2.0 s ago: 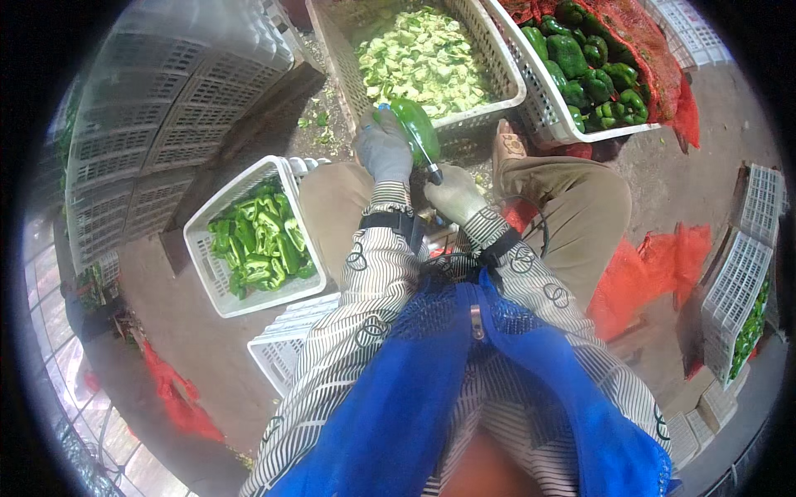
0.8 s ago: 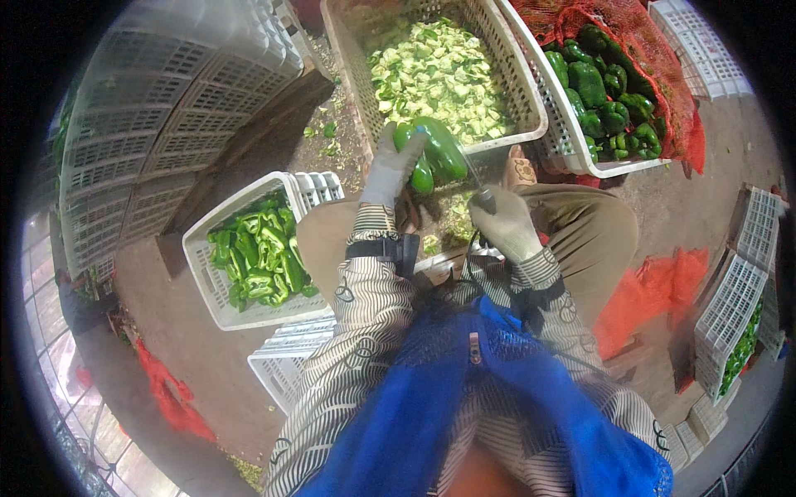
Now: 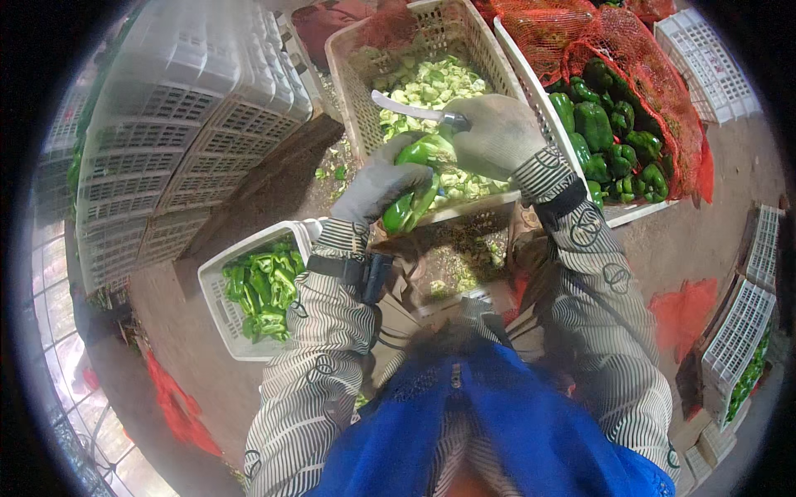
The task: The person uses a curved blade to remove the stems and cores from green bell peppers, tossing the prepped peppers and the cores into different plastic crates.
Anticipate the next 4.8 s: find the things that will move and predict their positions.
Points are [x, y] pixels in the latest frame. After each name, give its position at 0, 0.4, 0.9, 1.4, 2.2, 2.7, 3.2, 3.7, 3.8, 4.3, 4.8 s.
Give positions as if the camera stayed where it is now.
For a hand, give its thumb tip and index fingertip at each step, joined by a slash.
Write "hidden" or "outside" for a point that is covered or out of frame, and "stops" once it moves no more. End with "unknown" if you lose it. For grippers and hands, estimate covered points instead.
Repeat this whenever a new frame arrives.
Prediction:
curved knife: [425, 113] [427, 110] [412, 82] [468, 78] [431, 81] [471, 46] [395, 78] [391, 100] [442, 87] [439, 43] [487, 64]
green bell pepper: [417, 178] [446, 172] [418, 118] [376, 103] [427, 133] [429, 140] [409, 141] [415, 145] [417, 139] [385, 120] hidden
green bell pepper half: hidden hidden hidden [468, 139] [464, 181] stops
left hand: [432, 166]/[424, 145] [457, 159]/[439, 136] [427, 134]/[410, 109] [389, 94]/[337, 70] [433, 120]/[436, 97] [388, 107]/[425, 96] [369, 110]/[403, 89] [372, 106]/[416, 94] [375, 109]/[416, 96] [369, 104]/[380, 91] [204, 268]/[172, 257]
right hand: [456, 126]/[460, 128] [458, 126]/[462, 129] [437, 114]/[431, 100] [458, 93]/[465, 91] [435, 136]/[426, 110] [437, 99]/[430, 85] [412, 113]/[408, 101] [431, 118]/[420, 98] [433, 103]/[433, 95] [432, 111]/[426, 103] [470, 76]/[471, 65]

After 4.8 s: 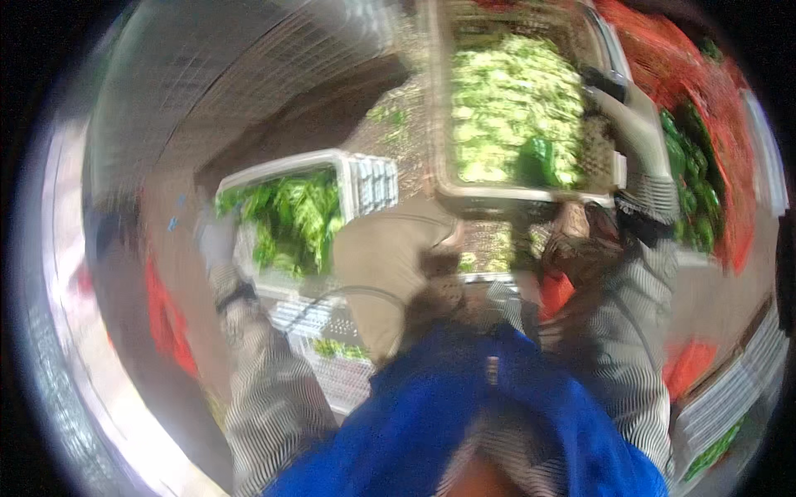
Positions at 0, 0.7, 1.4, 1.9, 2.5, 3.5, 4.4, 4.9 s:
curved knife: [607, 77] [685, 120] [549, 94] [552, 96] [524, 92] [765, 255] [529, 206] [512, 187]
green bell pepper half: [536, 163] [540, 161] [560, 96] [518, 85] [266, 162] hidden hidden hidden
green bell pepper: [670, 166] [670, 166] [670, 166] [670, 166] [670, 166] [657, 160] [486, 180] [511, 182]
left hand: [234, 194]/[200, 175] [546, 174]/[527, 137] [510, 58]/[550, 66] [464, 70]/[499, 53] [284, 177]/[248, 149] [653, 175]/[656, 133] [499, 205]/[444, 141] [512, 210]/[470, 142]
right hand: [589, 82]/[588, 69] [670, 125]/[673, 117] [563, 148]/[553, 114] [537, 108]/[537, 70] [520, 103]/[524, 94] [753, 233]/[748, 224] [531, 236]/[533, 231] [525, 221]/[532, 212]

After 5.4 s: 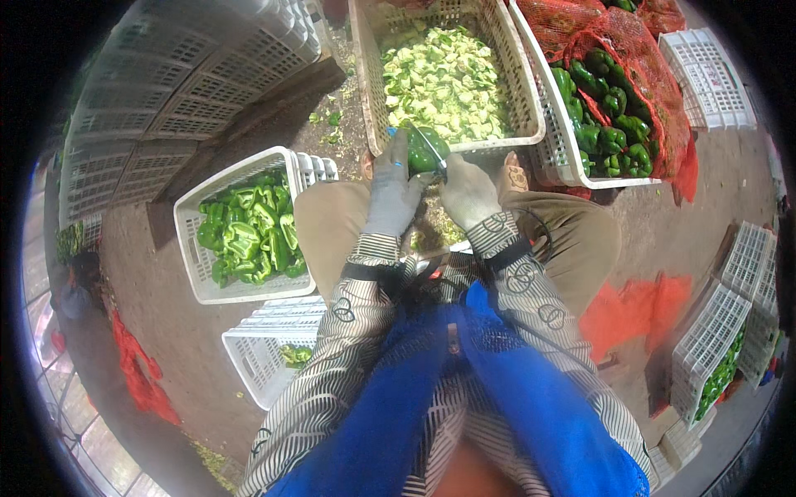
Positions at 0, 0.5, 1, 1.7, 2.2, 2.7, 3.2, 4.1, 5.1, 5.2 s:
curved knife: [432, 149] [442, 170] [436, 175] [423, 156] [431, 168] [465, 81] [425, 68] [456, 35] [403, 48] [421, 44]
green bell pepper: [424, 149] [426, 149] [424, 142] [413, 129] [413, 138] [389, 107] [420, 81] [421, 97] [418, 94] [430, 93]
green bell pepper half: hidden hidden hidden hidden hidden [431, 122] hidden hidden hidden [446, 113]
left hand: [427, 176]/[399, 128] [428, 177]/[402, 129] [434, 157]/[390, 110] [418, 110]/[396, 109] [412, 119]/[390, 122] [360, 77]/[379, 71] [405, 51]/[418, 55] [399, 61]/[420, 59] [406, 47]/[427, 54] [425, 59]/[439, 61]
right hand: [447, 178]/[453, 171] [455, 184]/[457, 185] [445, 183]/[448, 182] [432, 169]/[434, 171] [446, 189]/[448, 187] [466, 106]/[464, 106] [436, 103]/[436, 66] [460, 76]/[455, 70] [432, 68]/[429, 46] [438, 68]/[434, 46]

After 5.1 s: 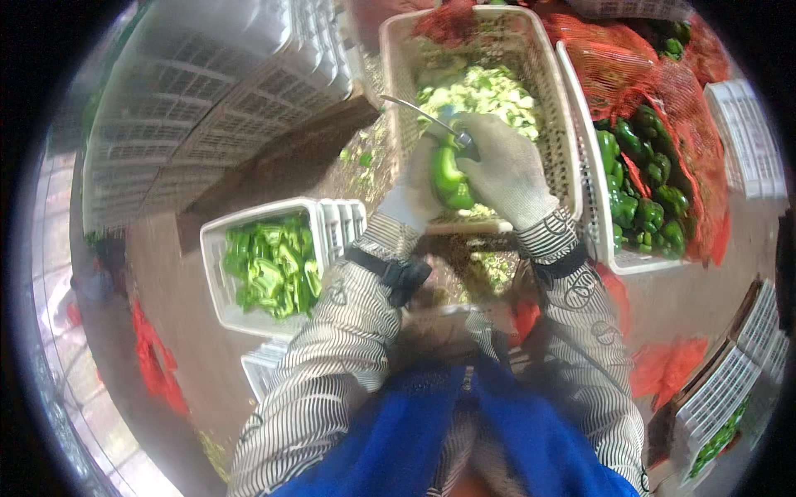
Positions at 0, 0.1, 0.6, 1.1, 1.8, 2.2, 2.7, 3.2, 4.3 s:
curved knife: [435, 122] [456, 116] [559, 89] [603, 111] [533, 106] [447, 125] [437, 150] [451, 137] [476, 101]
green bell pepper half: hidden [478, 203] [478, 203] [465, 187] [548, 125] [474, 166] [459, 190] [451, 191] [469, 168]
left hand: [439, 118]/[463, 123] [460, 137]/[475, 131] [233, 196]/[201, 175] [463, 196]/[450, 178] [470, 142]/[463, 94] [416, 124]/[432, 109] [458, 189]/[455, 148] [448, 156]/[466, 137] [441, 122]/[451, 109]
right hand: [467, 150]/[465, 120] [474, 149]/[471, 119] [555, 98]/[553, 91] [576, 116]/[576, 111] [519, 167]/[501, 131] [456, 184]/[452, 144] [444, 200]/[450, 178] [453, 199]/[450, 194] [454, 155]/[456, 163]

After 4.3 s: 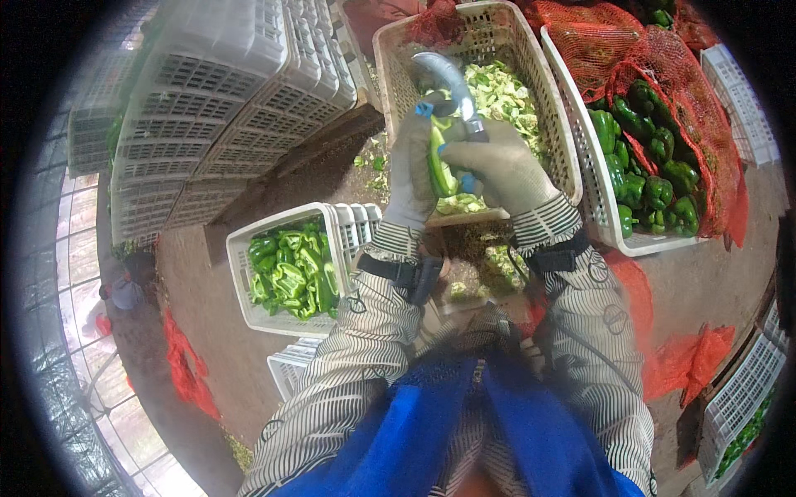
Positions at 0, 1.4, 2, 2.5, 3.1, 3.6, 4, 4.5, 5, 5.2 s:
curved knife: [460, 94] [481, 115] [592, 88] [647, 84] [488, 193] [472, 208] [462, 213] hidden hidden hidden
green bell pepper: hidden hidden hidden hidden [470, 240] [457, 214] [458, 206] [465, 213] [461, 206] [458, 195]
left hand: [429, 120]/[442, 107] [259, 241]/[253, 234] [419, 171]/[410, 147] [458, 195]/[455, 155] [484, 253]/[463, 207] [444, 208]/[436, 186] [435, 202]/[432, 187] [458, 217]/[439, 196] [479, 219]/[436, 186] [476, 204]/[439, 179]
right hand: [445, 151]/[449, 159] [501, 158]/[498, 140] [589, 131]/[601, 128] [632, 104]/[626, 99] [485, 220]/[484, 225] [480, 239]/[483, 226] [487, 238]/[487, 232] [493, 236]/[494, 237] [485, 232]/[488, 234] [491, 230]/[490, 224]

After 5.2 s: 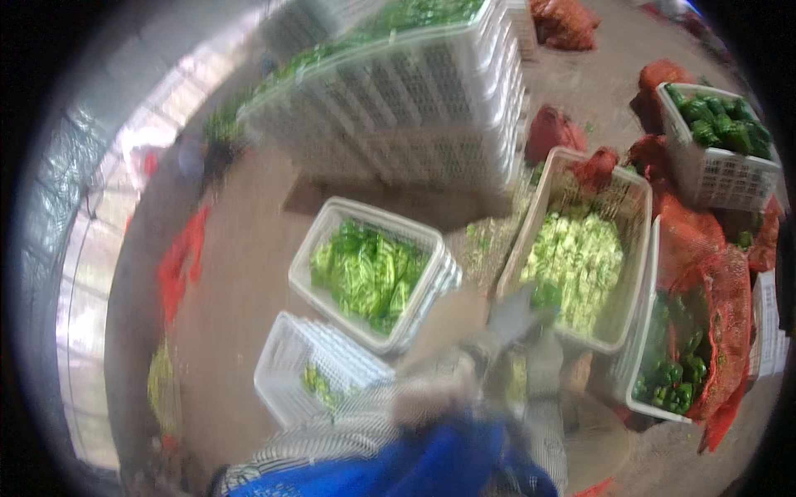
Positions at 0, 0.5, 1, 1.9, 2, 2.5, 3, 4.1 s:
curved knife: hidden hidden [579, 269] [586, 244] [584, 242] [593, 229] [619, 230] [650, 271]
green bell pepper: [545, 298] [548, 295] [531, 278] [557, 271] [561, 267] [555, 270] [554, 273] hidden
green bell pepper half: hidden hidden [551, 305] [551, 305] [551, 305] [551, 305] [551, 305] [527, 315]
left hand: [556, 310]/[537, 280] [558, 294]/[535, 280] [516, 236]/[545, 246] [573, 242]/[585, 248] [568, 230]/[580, 236] [578, 238]/[580, 218] [565, 231]/[579, 241] [530, 306]/[541, 301]
right hand: [542, 342]/[543, 338] [545, 341]/[548, 335] [566, 302]/[569, 287] [566, 277]/[569, 273] [578, 270]/[582, 257] [568, 259]/[566, 261] [598, 252]/[602, 248] [640, 278]/[654, 272]

